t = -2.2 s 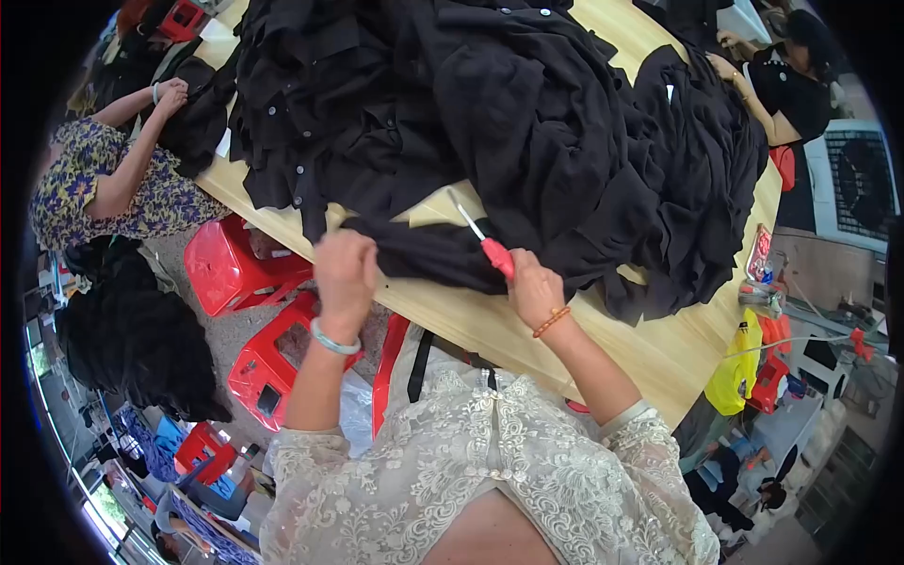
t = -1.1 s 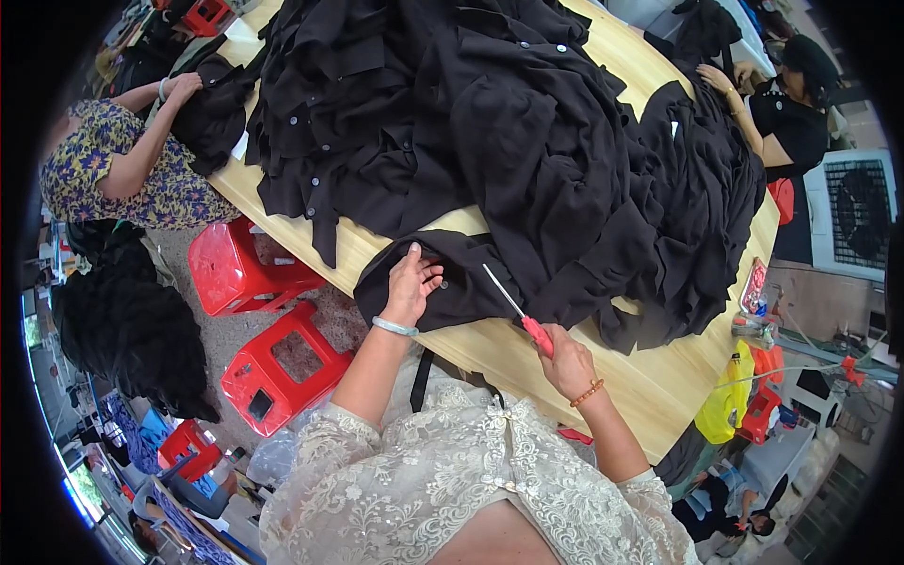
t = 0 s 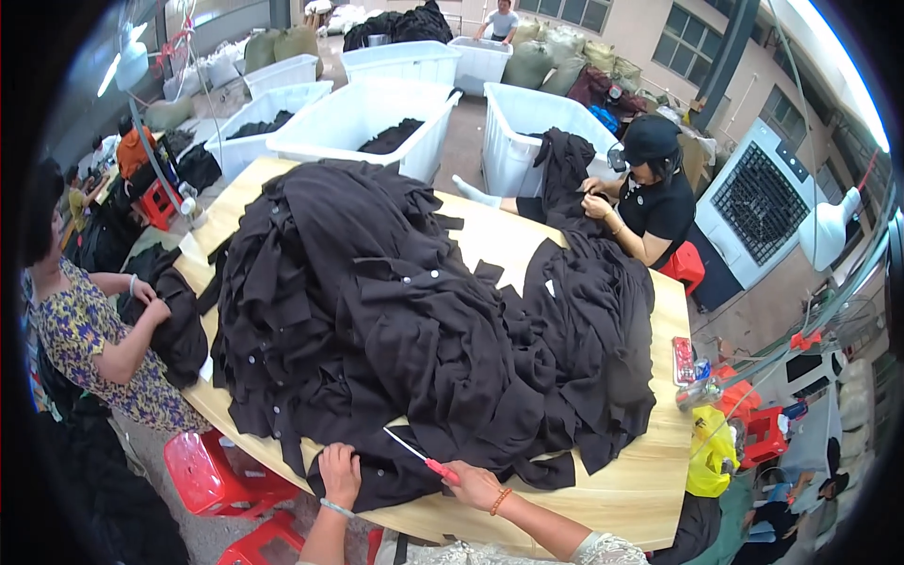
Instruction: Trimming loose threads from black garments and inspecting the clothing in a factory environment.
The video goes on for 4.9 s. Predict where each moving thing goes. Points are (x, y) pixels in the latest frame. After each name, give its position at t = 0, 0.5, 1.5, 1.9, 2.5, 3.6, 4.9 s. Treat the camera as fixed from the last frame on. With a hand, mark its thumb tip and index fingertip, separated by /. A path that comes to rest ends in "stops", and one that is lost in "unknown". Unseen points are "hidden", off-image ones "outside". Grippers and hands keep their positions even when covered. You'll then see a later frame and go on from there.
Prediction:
red air blow gun: (441, 470) (487, 444) (498, 446) (477, 469) (444, 481) (477, 492) (466, 506)
left hand: (356, 459)/(352, 450) (361, 469)/(358, 461) (321, 466)/(316, 461) (367, 456)/(382, 456) (360, 450)/(363, 454) (383, 498)/(372, 493) (387, 483)/(386, 476)
right hand: (444, 482)/(445, 470) (487, 458)/(492, 437) (502, 457)/(500, 439) (483, 479)/(479, 465) (457, 491)/(464, 484) (490, 502)/(484, 490) (481, 516)/(487, 508)

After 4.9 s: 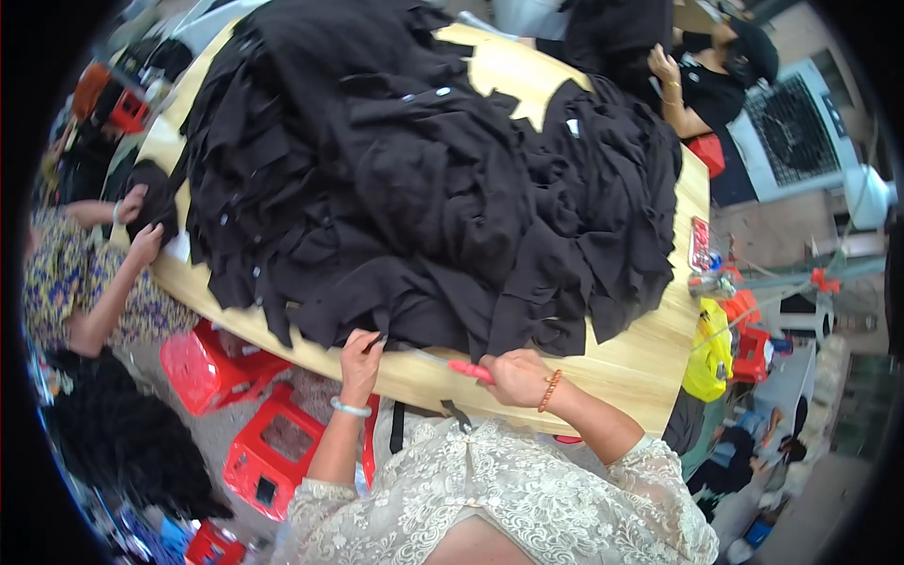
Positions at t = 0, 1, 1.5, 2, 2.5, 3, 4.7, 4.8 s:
red air blow gun: (468, 370) (599, 225) (501, 193) (537, 320) (403, 126) outside (654, 235) (646, 230)
bundle of black shirts: (452, 233) (444, 227) (448, 237) (464, 283) (487, 119) (225, 43) hidden hidden
left hand: (380, 343)/(380, 335) (391, 301)/(361, 284) (429, 277)/(420, 259) (476, 348)/(485, 351) (516, 218)/(537, 203) (345, 40)/(350, 24) (360, 184)/(348, 173) (463, 208)/(451, 191)
right hand: (484, 382)/(490, 373) (580, 247)/(582, 237) (488, 215)/(487, 210) (511, 324)/(511, 307) (595, 161)/(594, 118) outside (619, 242)/(637, 253) (608, 245)/(628, 250)

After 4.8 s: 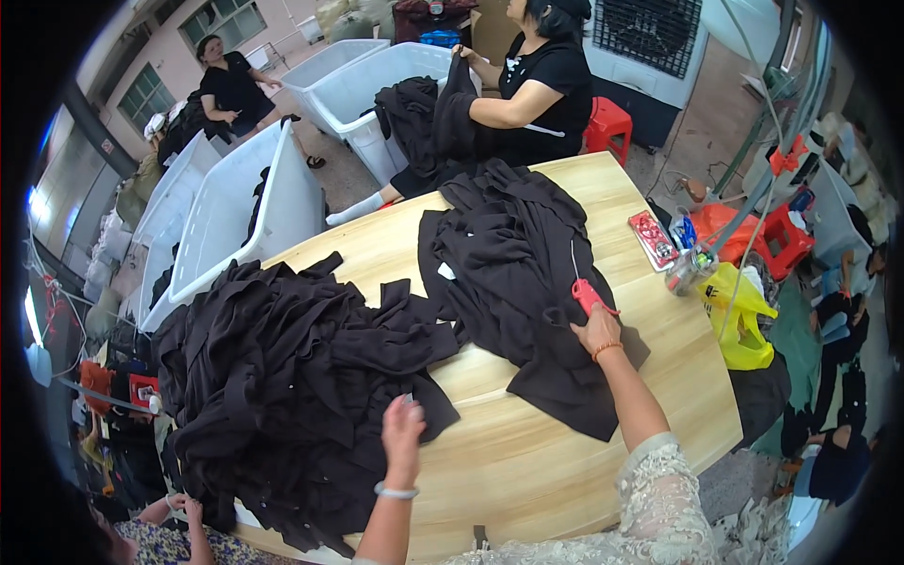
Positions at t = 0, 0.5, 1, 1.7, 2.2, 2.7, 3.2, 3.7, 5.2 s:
red air blow gun: (585, 295) (572, 412) (602, 422) (515, 429) stops
small stack of black shirts: (525, 282) (520, 324) (505, 410) (462, 416) stops
black button-up shirt: hidden hidden hidden (254, 410) (308, 483) (319, 499) (350, 489) (389, 474) (368, 485)
left hand: (411, 411)/(398, 397) (507, 427)/(489, 399) (476, 487)/(464, 457) (202, 453)/(191, 446) outside/(342, 555) (252, 495)/(247, 485) (330, 506)/(324, 501) (389, 529)/(381, 518) (340, 515)/(330, 505)
right hand: (569, 326)/(592, 311) (559, 439)/(577, 424) (597, 426)/(604, 414) (414, 427)/(418, 404) (343, 448)/(326, 433) (385, 474)/(392, 458) (351, 480)/(337, 464) (391, 499)/(381, 489) (349, 508)/(349, 504)

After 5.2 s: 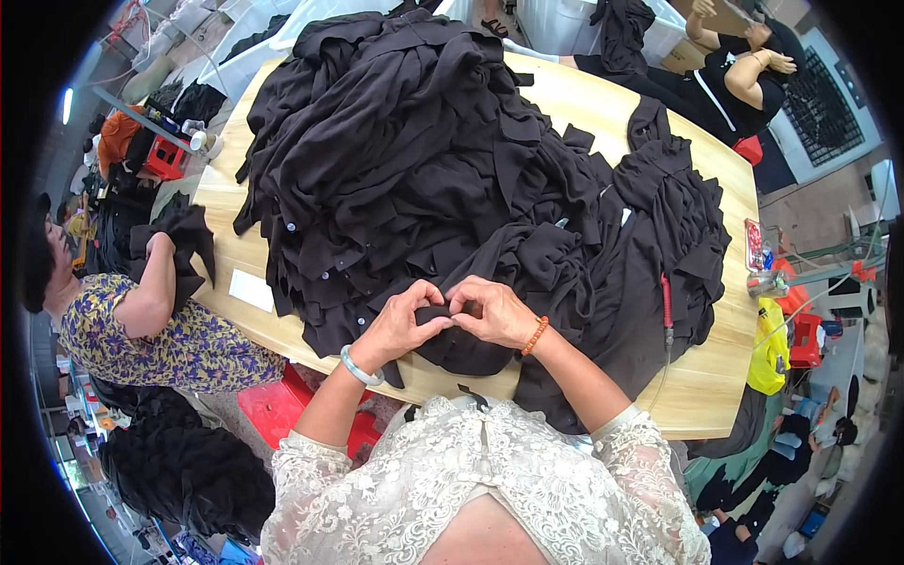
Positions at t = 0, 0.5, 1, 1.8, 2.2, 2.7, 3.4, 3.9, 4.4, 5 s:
black button-up shirt: (501, 294) (509, 304) (497, 300) (504, 300) (497, 302) (489, 304) (507, 311) (500, 293) (527, 297) (535, 298)
left hand: (444, 318)/(435, 302) (427, 324)/(424, 314) (425, 308)/(428, 300) (429, 316)/(423, 306) (424, 330)/(421, 321) (409, 286)/(398, 281) (447, 312)/(437, 292) (475, 324)/(478, 311) (504, 333)/(510, 313) (513, 336)/(513, 329)
right hand: (456, 314)/(458, 310) (438, 323)/(437, 315) (461, 300)/(454, 300) (447, 312)/(444, 298) (449, 302)/(447, 298) (444, 307)/(452, 308) (461, 284)/(473, 291) (511, 258)/(516, 262) (518, 298)/(526, 294) (535, 324)/(536, 324)

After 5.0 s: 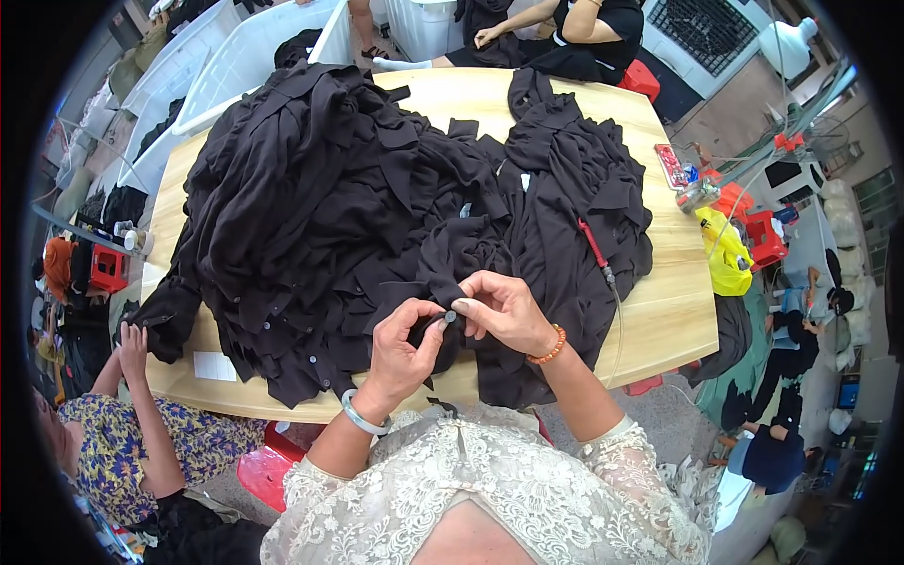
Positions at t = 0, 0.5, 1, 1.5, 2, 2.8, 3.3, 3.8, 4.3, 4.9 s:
black button-up shirt: (449, 280) (473, 288) (505, 297) (472, 286) (450, 297) (471, 281) (460, 288) (463, 288) stops
left hand: (441, 323)/(438, 316) (442, 324)/(437, 319) (454, 307)/(461, 290) (434, 322)/(439, 312) (417, 344)/(414, 338) (431, 320)/(433, 315) (423, 349)/(423, 344) (429, 335)/(428, 329) (426, 340)/(428, 333) (435, 349)/(425, 325)
right hand: (458, 304)/(461, 304) (464, 325)/(467, 318) (459, 326)/(469, 319) (450, 331)/(450, 315) (432, 349)/(433, 337) (449, 324)/(455, 323) (447, 335)/(452, 329) (438, 336)/(432, 323) (436, 347)/(440, 337) (423, 304)/(422, 311)

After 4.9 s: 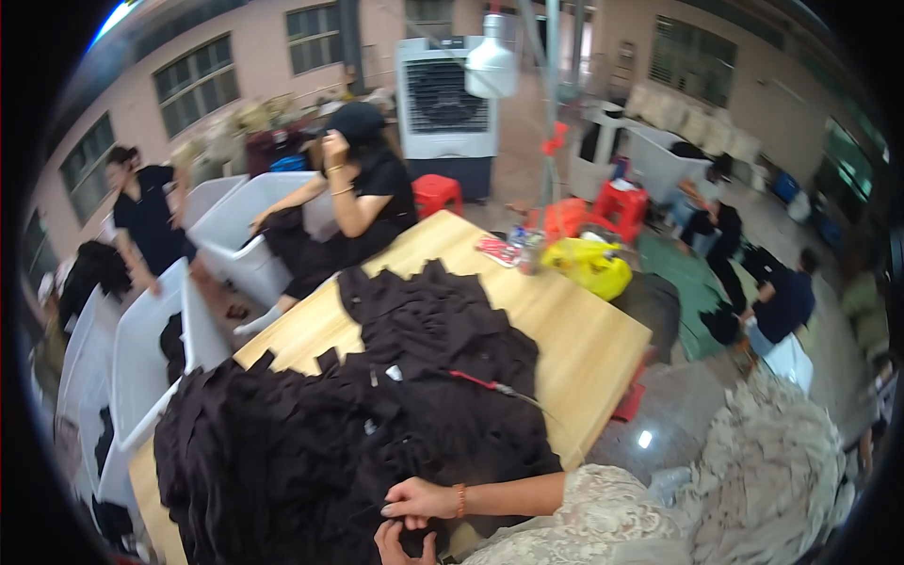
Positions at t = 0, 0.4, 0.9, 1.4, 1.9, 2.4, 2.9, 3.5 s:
black button-up shirt: (403, 477) (405, 468) (392, 471) (378, 486) (376, 487) (382, 488) (393, 490) (387, 496)
left hand: (418, 533)/(397, 523) (397, 532)/(397, 533) (392, 517)/(392, 511) (394, 519)/(394, 517) (385, 516)/(373, 513) (390, 521)/(385, 512) (403, 523)/(398, 519) (400, 528)/(390, 520)
right hand: (384, 510)/(389, 514) (382, 496)/(389, 494) (392, 499)/(394, 494) (396, 507)/(396, 503) (399, 512)/(389, 506) (398, 516)/(391, 507) (410, 521)/(411, 514) (404, 520)/(399, 518)

